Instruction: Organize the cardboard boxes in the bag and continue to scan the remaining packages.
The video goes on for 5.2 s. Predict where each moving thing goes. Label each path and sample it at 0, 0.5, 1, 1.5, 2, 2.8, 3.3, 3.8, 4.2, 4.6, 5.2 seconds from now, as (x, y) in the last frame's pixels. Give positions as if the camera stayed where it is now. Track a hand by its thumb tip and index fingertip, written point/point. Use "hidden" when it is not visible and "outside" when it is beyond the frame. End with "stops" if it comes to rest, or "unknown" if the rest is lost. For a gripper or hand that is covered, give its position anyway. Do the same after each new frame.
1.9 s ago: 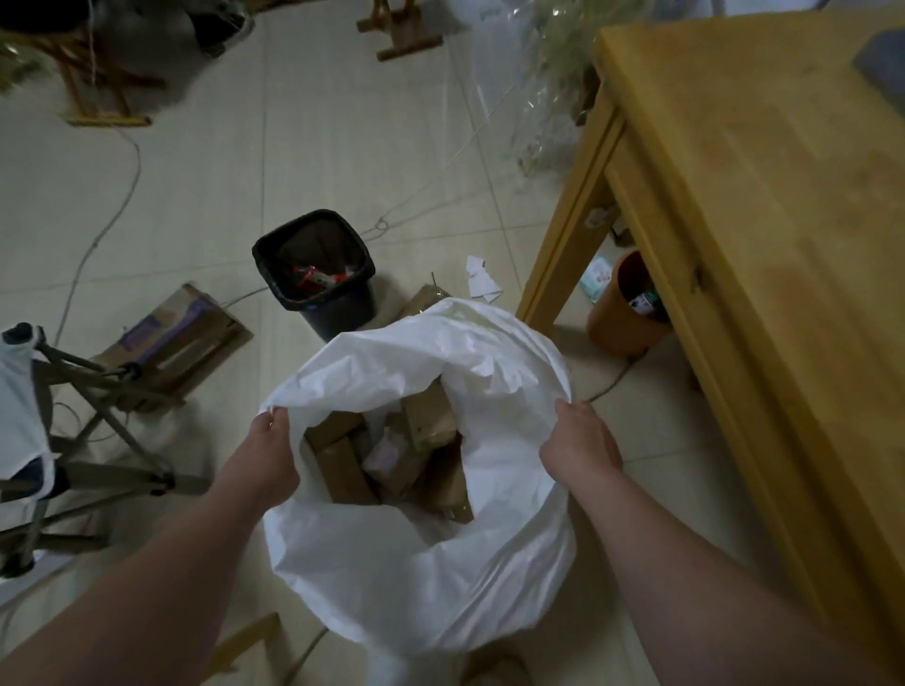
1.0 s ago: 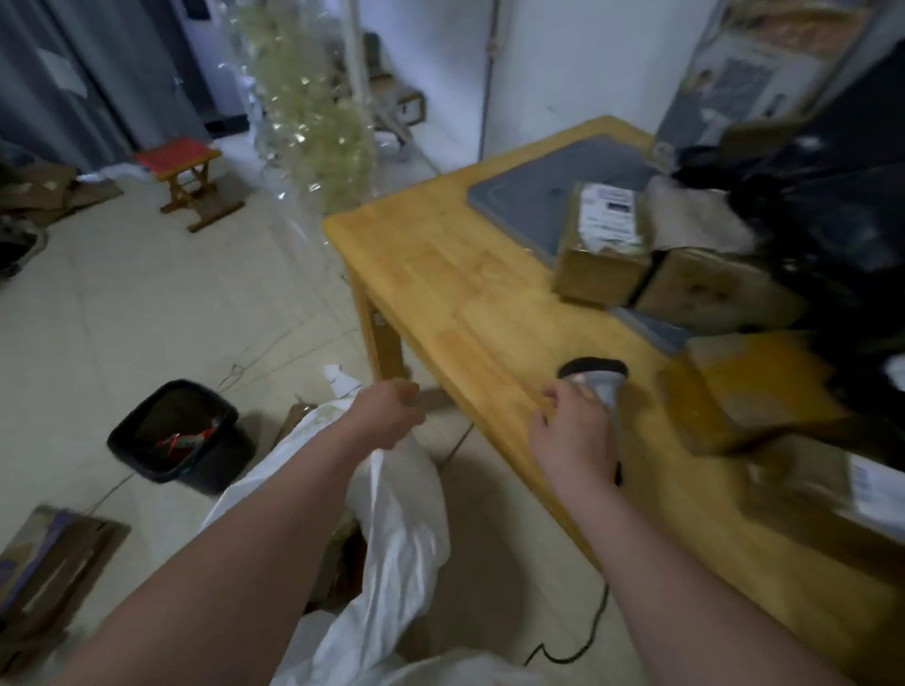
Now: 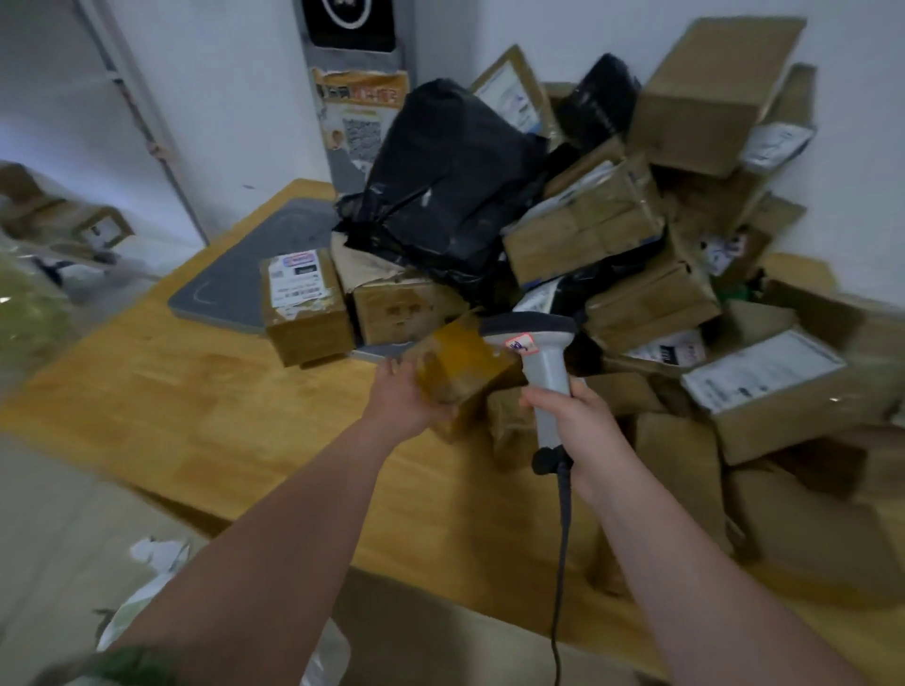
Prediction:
grey corded barcode scanner: (542, 371) (553, 378) (520, 390) (546, 387) (514, 432) (464, 445) (313, 524) (274, 542) (414, 402) (549, 274) (555, 278)
cardboard box with yellow tape: (461, 368) (445, 384) (416, 443) (405, 422) (353, 422) (278, 450) outside outside hidden hidden hidden
large black plastic mailer: (445, 177) (445, 177) (445, 177) (445, 177) (445, 177) (445, 177) (445, 177) (445, 177) (445, 177) (450, 182) (421, 140)
left hand: (458, 408)/(415, 350) (447, 424)/(398, 372) (390, 441)/(334, 413) (385, 461)/(375, 465) (348, 477)/(338, 465) (283, 509)/(258, 494) outside outside (281, 414)/(271, 396) (402, 234)/(363, 221) (321, 149)/(334, 161)
right hand: (518, 391)/(521, 389) (525, 419)/(536, 379) (502, 413)/(495, 408) (517, 411)/(519, 392) (478, 453)/(480, 459) (413, 474)/(421, 488) (231, 577)/(252, 581) (188, 587)/(207, 590) (348, 417)/(358, 423) (508, 260)/(514, 273) (514, 259)/(515, 266)

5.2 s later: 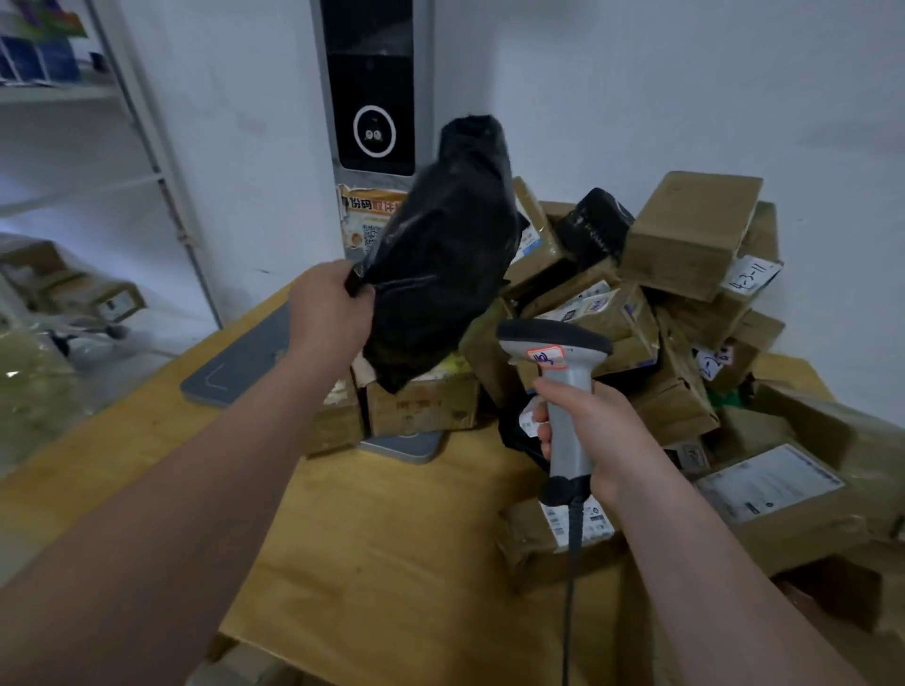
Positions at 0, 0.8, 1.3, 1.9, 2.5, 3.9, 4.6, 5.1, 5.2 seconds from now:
grey corded barcode scanner: (563, 388) (529, 522) (521, 543) (518, 558) (492, 579) (463, 552) outside outside outside
large black plastic mailer: (438, 255) (385, 532) (418, 597) (395, 574) (393, 597) (327, 579) outside outside outside
left hand: (360, 279)/(370, 288) (350, 589)/(339, 536) (366, 595)/(325, 562) (325, 560)/(325, 540) (377, 652)/(333, 569) (273, 643)/(247, 570) outside outside outside
right hand: (530, 382)/(530, 386) (495, 517)/(500, 519) (486, 540)/(492, 541) (482, 540)/(485, 550) (453, 566)/(463, 586) (418, 545)/(433, 565) outside outside outside

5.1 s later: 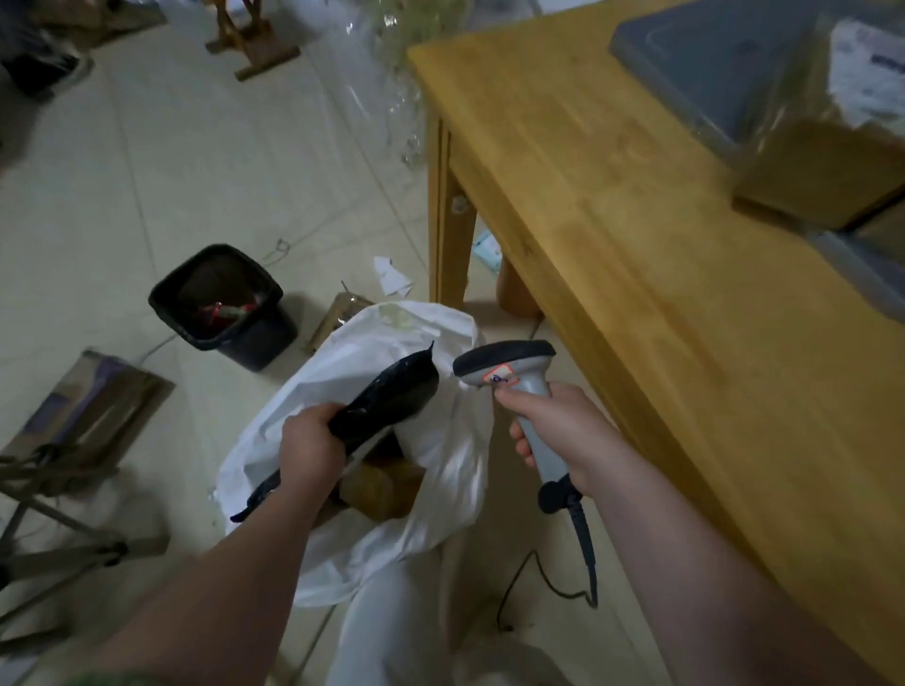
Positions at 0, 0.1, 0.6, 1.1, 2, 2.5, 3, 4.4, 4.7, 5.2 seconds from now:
white woven sack: (368, 453) (368, 453) (368, 453) (368, 453) (368, 453) (368, 453) (368, 453) (368, 453) (368, 453) (367, 420)
grey corded barcode scanner: (526, 403) (523, 405) (674, 388) outside outside outside outside (561, 392) (507, 378) (462, 392)
large black plastic mailer: (365, 417) (373, 422) (403, 463) stops
long narrow cardboard box: outside outside outside outside (793, 413) (749, 359) (754, 360) (386, 410) (391, 410) (370, 393)
left hand: (323, 433)/(352, 407) (344, 447)/(361, 421) (464, 344)/(477, 330) outside outside (890, 390)/outside (833, 374)/outside (365, 406)/(338, 339) (386, 429)/(375, 388) (351, 418)/(358, 381)
right hand: (494, 388)/(501, 410) (490, 390)/(497, 412) (628, 361)/(638, 389) outside outside outside outside (524, 410)/(544, 417) (483, 392)/(493, 399) (441, 401)/(462, 406)

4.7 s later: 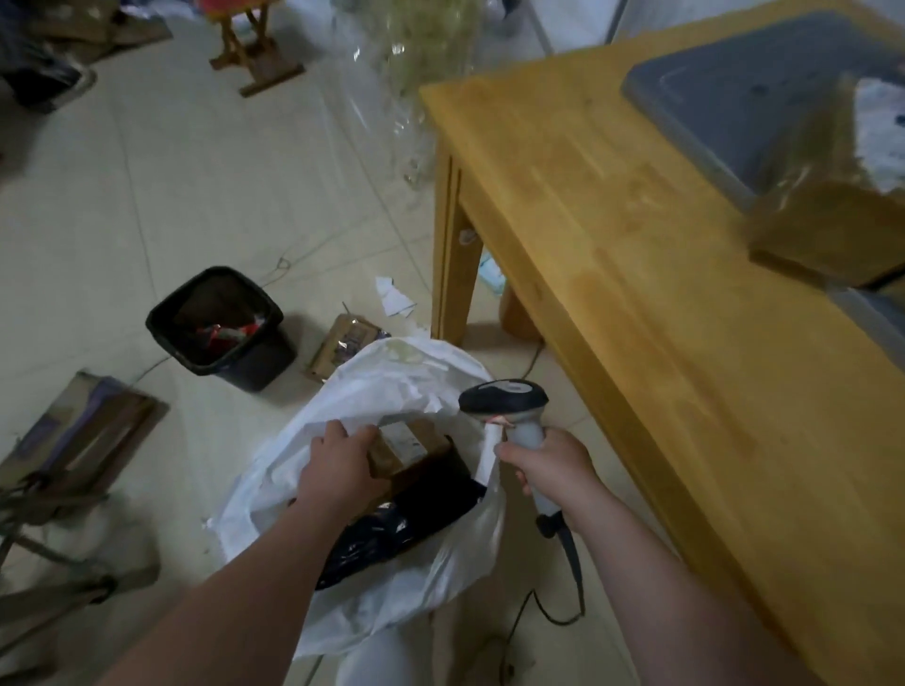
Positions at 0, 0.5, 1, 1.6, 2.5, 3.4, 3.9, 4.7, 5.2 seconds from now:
white woven sack: (368, 495) (371, 461) (363, 460) outside stops
grey corded barcode scanner: (520, 431) (468, 429) (478, 427) (787, 433) hidden outside hidden hidden outside
large black plastic mailer: (403, 521) (403, 521) (400, 482) (410, 537) stops
long narrow cardboard box: (396, 453) (374, 428) (341, 441) hidden hidden hidden hidden hidden hidden
left hand: (392, 477)/(381, 432) (354, 456)/(361, 417) (351, 486)/(356, 469) (605, 349)/(614, 331) outside outside outside outside outside/(860, 438)
right hand: (495, 446)/(506, 453) (446, 439)/(467, 443) (462, 440)/(478, 441) (727, 439)/(742, 467) outside outside outside outside outside

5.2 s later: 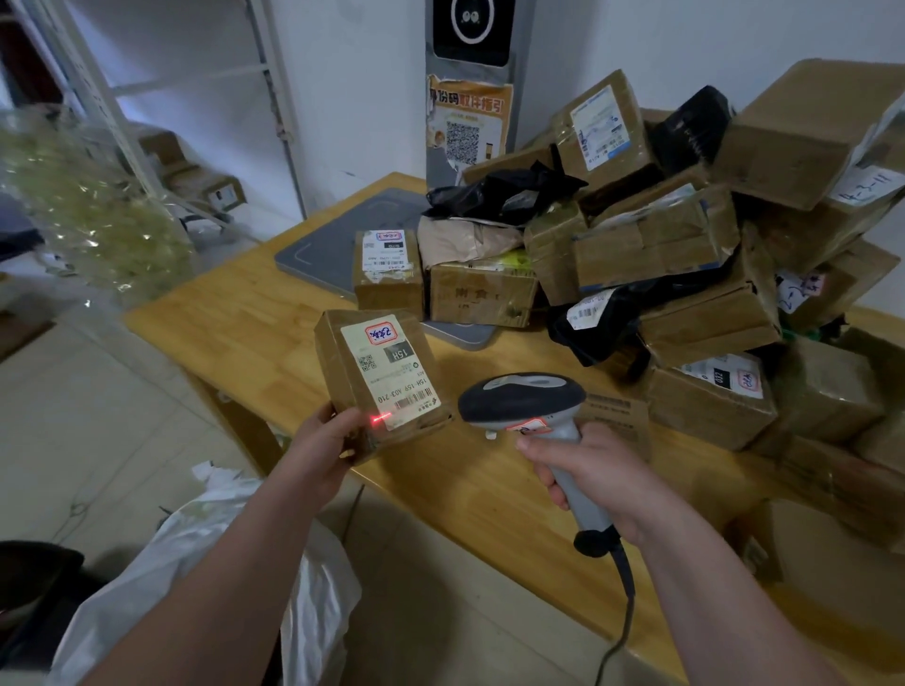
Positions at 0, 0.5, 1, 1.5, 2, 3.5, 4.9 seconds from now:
grey corded barcode scanner: (552, 438) (396, 425) (278, 473) (372, 440) (623, 432) (692, 451) (597, 408)
taped cardboard box with red-bordered sticker: (382, 379) (258, 416) (165, 599) (248, 577) stops
small cardboard box with large white label: (615, 424) (615, 424) (615, 424) (615, 424) (615, 424) (535, 419) (426, 392)
left hand: (378, 416)/(370, 399) (228, 448)/(221, 432) (133, 581)/(75, 554) (262, 464)/(260, 440) (525, 431)/(520, 385) (516, 444)/(508, 437) (421, 442)/(406, 420)
right hand: (511, 440)/(532, 465) (363, 438)/(374, 445) (249, 491)/(260, 493) (346, 453)/(353, 459) (590, 429)/(594, 434) (659, 424)/(655, 433) (555, 385)/(555, 408)

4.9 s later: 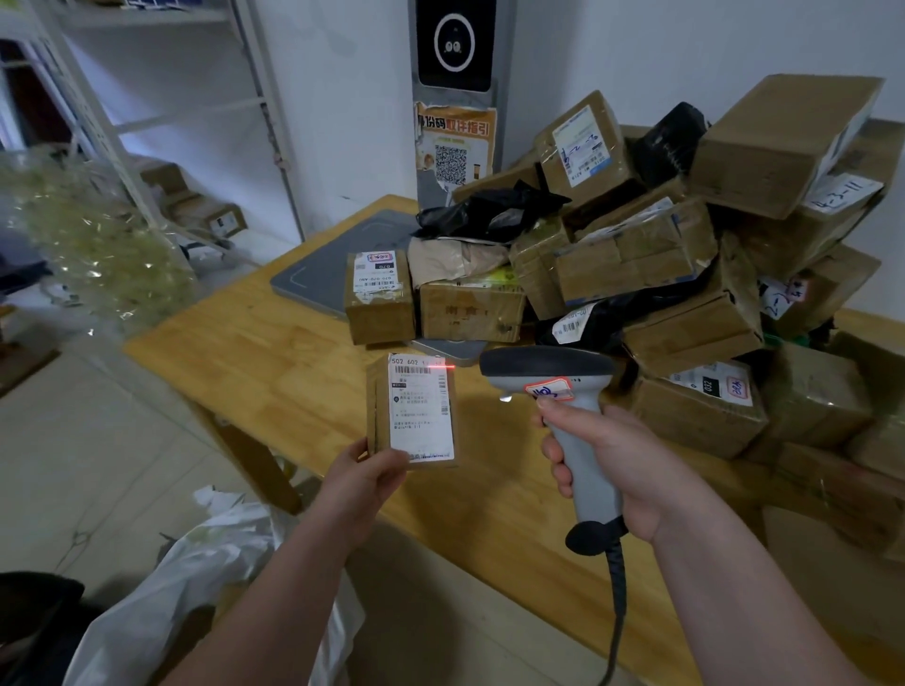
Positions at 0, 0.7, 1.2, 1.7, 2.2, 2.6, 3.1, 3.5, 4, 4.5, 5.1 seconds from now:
grey corded barcode scanner: (571, 421) (392, 405) (260, 492) (259, 480) (478, 413) (632, 336) (725, 238) (727, 262) (644, 381) (581, 447) (565, 482)
small cardboard box with large white label: (413, 410) (277, 430) (138, 628) (181, 655) hidden hidden hidden hidden hidden hidden hidden
cardboard box with 060 label: (633, 252) (633, 252) (633, 252) (633, 252) (633, 252) (633, 252) (621, 267) (601, 290) (499, 393) (462, 438) (463, 468)
left hand: (409, 460)/(395, 438) (273, 481)/(268, 464) (134, 637)/(88, 637) (170, 555)/(159, 545) (374, 414)/(371, 401) (525, 322)/(517, 299) (601, 236)/(565, 232) (561, 249)/(549, 263) (473, 350)/(452, 349) (423, 397)/(418, 387) (435, 462)/(416, 412)
right hand: (529, 399)/(532, 423) (349, 395)/(354, 417) (222, 495)/(235, 509) (228, 483)/(239, 499) (446, 406)/(450, 418) (600, 322)/(600, 328) (709, 210)/(715, 215) (717, 237)/(725, 238) (618, 360)/(613, 363) (545, 441)/(552, 461) (529, 482)/(535, 499)

